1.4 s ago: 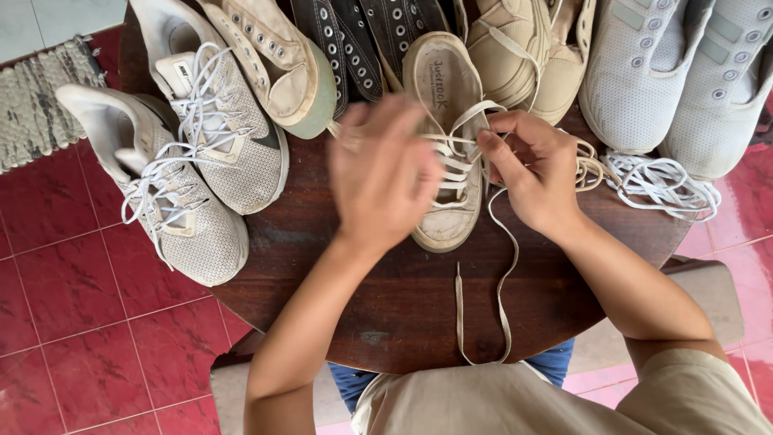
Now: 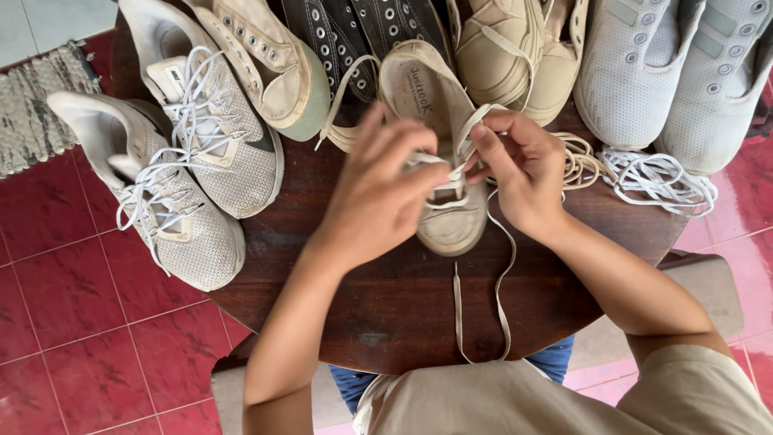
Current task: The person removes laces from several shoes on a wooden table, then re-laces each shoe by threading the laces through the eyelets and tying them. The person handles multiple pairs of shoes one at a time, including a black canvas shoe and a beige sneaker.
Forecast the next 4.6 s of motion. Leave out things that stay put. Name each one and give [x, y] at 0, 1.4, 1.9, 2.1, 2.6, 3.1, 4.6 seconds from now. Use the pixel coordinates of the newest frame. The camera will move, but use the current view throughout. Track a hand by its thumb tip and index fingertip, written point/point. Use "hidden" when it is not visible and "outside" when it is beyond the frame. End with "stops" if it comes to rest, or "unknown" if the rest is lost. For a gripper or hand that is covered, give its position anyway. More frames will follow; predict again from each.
cream canvas sneaker with green sole: [437, 145] [421, 140] [415, 146] [416, 150] [415, 150] [412, 144] [417, 139]
flat cream shoelace: [449, 172] [477, 211] [420, 187] [429, 188] [419, 183] [432, 175] [446, 166]
left hand: [437, 180]/[445, 178] [439, 163]/[433, 163] [396, 149]/[392, 143] [401, 152]/[392, 148] [408, 174]/[402, 167] [400, 164]/[404, 152] [401, 172]/[402, 158]
right hand: [480, 133]/[472, 130] [521, 236]/[516, 240] [436, 193]/[434, 178] [451, 191]/[448, 180] [434, 178]/[422, 163] [454, 158]/[460, 151] [519, 93]/[511, 102]

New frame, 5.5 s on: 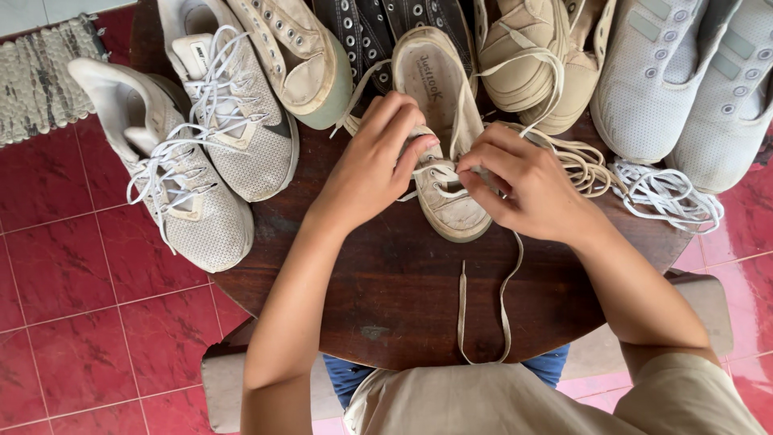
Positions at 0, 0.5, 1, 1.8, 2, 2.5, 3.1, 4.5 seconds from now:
cream canvas sneaker with green sole: [442, 133] [442, 133] [446, 132] [458, 129] [458, 123] [457, 115] stops
flat cream shoelace: [449, 173] [463, 155] [454, 162] [469, 164] [468, 163] [466, 163] [468, 167] [471, 193]
left hand: [437, 140]/[419, 130] [439, 193]/[430, 183] [460, 189]/[462, 171] [445, 155]/[440, 133] [445, 155]/[443, 130] [441, 151]/[439, 125] [443, 150]/[438, 128] [435, 142]/[423, 133]
right hand: [466, 181]/[464, 168] [485, 151]/[485, 140] [468, 167]/[476, 145] [504, 164]/[496, 160] [510, 163]/[505, 168] [495, 147]/[490, 153] [511, 139]/[511, 152] [500, 190]/[506, 188]

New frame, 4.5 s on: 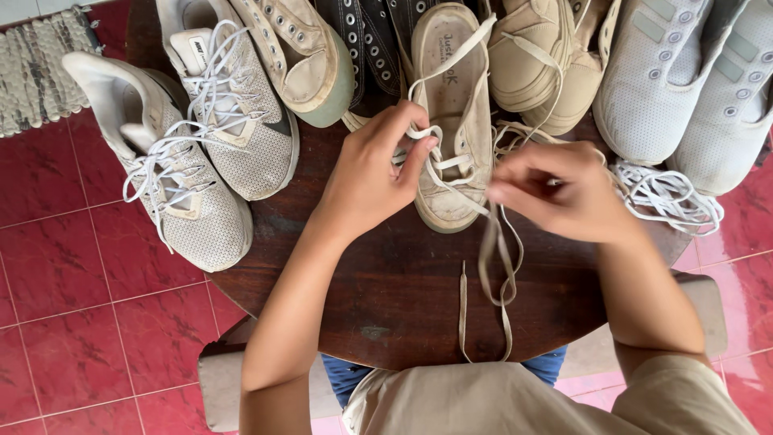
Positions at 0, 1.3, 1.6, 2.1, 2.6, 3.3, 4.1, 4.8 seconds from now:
flat cream shoelace: [469, 193] [454, 182] [448, 172] [462, 149] [468, 148] [454, 165] stops
left hand: [434, 141]/[422, 131] [425, 145]/[419, 133] [431, 147]/[424, 134] [432, 144]/[425, 135] [430, 143]/[423, 136] [445, 145]/[432, 125] [452, 148]/[426, 119] [448, 143]/[434, 94]
right hand: [498, 190]/[504, 188] [512, 123]/[519, 127] [460, 161]/[461, 149] [486, 143]/[486, 137] [632, 75]/[633, 76] [454, 175]/[471, 153] [444, 199]/[446, 190] [436, 211]/[442, 201]

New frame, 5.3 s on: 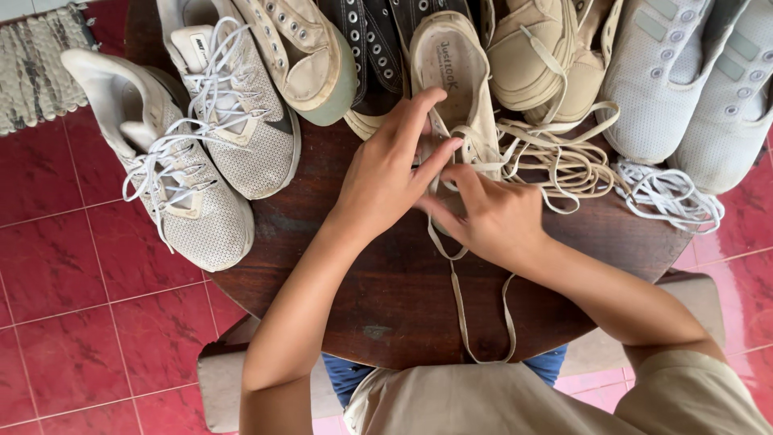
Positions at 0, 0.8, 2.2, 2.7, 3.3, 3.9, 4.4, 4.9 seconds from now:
flat cream shoelace: [459, 169] [458, 183] [474, 179] [477, 180] [470, 163] [462, 163] [451, 156] [473, 170]
left hand: [459, 146]/[439, 89] [452, 146]/[444, 140] [473, 173]/[472, 161] [470, 171]/[472, 159] [456, 154]/[447, 151] [406, 108]/[394, 104] [395, 120]/[382, 126] [470, 166]/[461, 161]
right hand: [432, 191]/[452, 178] [462, 268]/[473, 253] [494, 157]/[497, 111] [502, 153]/[502, 112] [507, 153]/[507, 116] [509, 152]/[509, 111] [511, 151]/[507, 115] [505, 151]/[503, 119]

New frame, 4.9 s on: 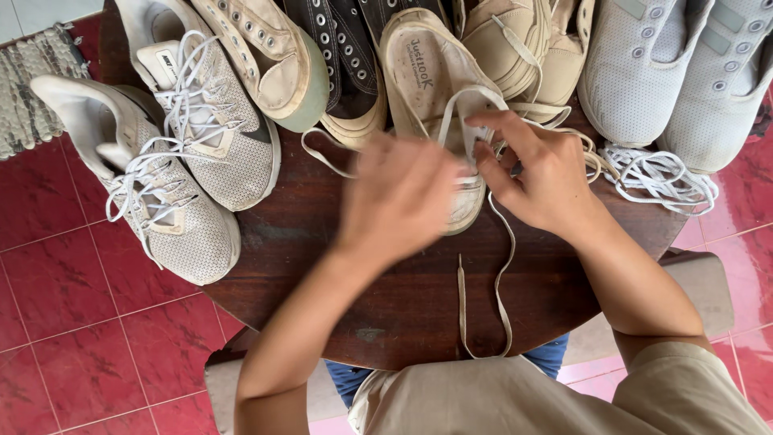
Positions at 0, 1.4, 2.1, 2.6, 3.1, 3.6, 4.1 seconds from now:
flat cream shoelace: [453, 169] [446, 203] [479, 209] [414, 232] [421, 230] [407, 218] [451, 226]
left hand: [449, 166]/[440, 161] [403, 320]/[384, 304] [465, 286]/[461, 290] [403, 284]/[393, 233] [468, 236]/[455, 238] [510, 269]/[493, 269] [424, 179]/[421, 159]
right hand: [484, 148]/[479, 115] [498, 134]/[483, 117] [494, 134]/[482, 122] [490, 139]/[478, 127] [479, 149]/[463, 138] [459, 163]/[460, 154] [453, 177]/[452, 171]

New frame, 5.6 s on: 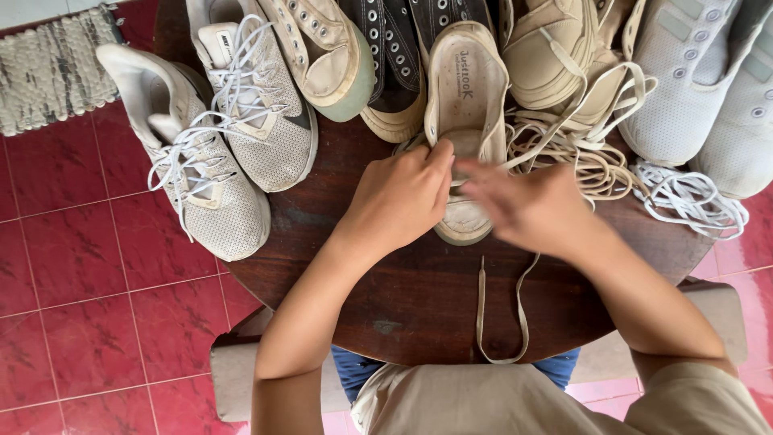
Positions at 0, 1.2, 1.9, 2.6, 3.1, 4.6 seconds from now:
cream canvas sneaker with green sole: [465, 133] [315, 51] stops
flat cream shoelace: [568, 127] [613, 92] [627, 126] [592, 136] [508, 200] [615, 190]
flat cream shoelace: [519, 296] [519, 296] [521, 300] [465, 202] [458, 179] [580, 193]
left hand: [445, 168]/[441, 154] [272, 54]/[257, 18] [479, 263]/[463, 258] [448, 117]/[464, 123] [393, 106]/[401, 104] [476, 162]/[479, 191]
right hand: [490, 181]/[478, 176] [570, 124]/[573, 113] [613, 115]/[584, 138] [477, 198]/[472, 197] [499, 228]/[492, 235] outside

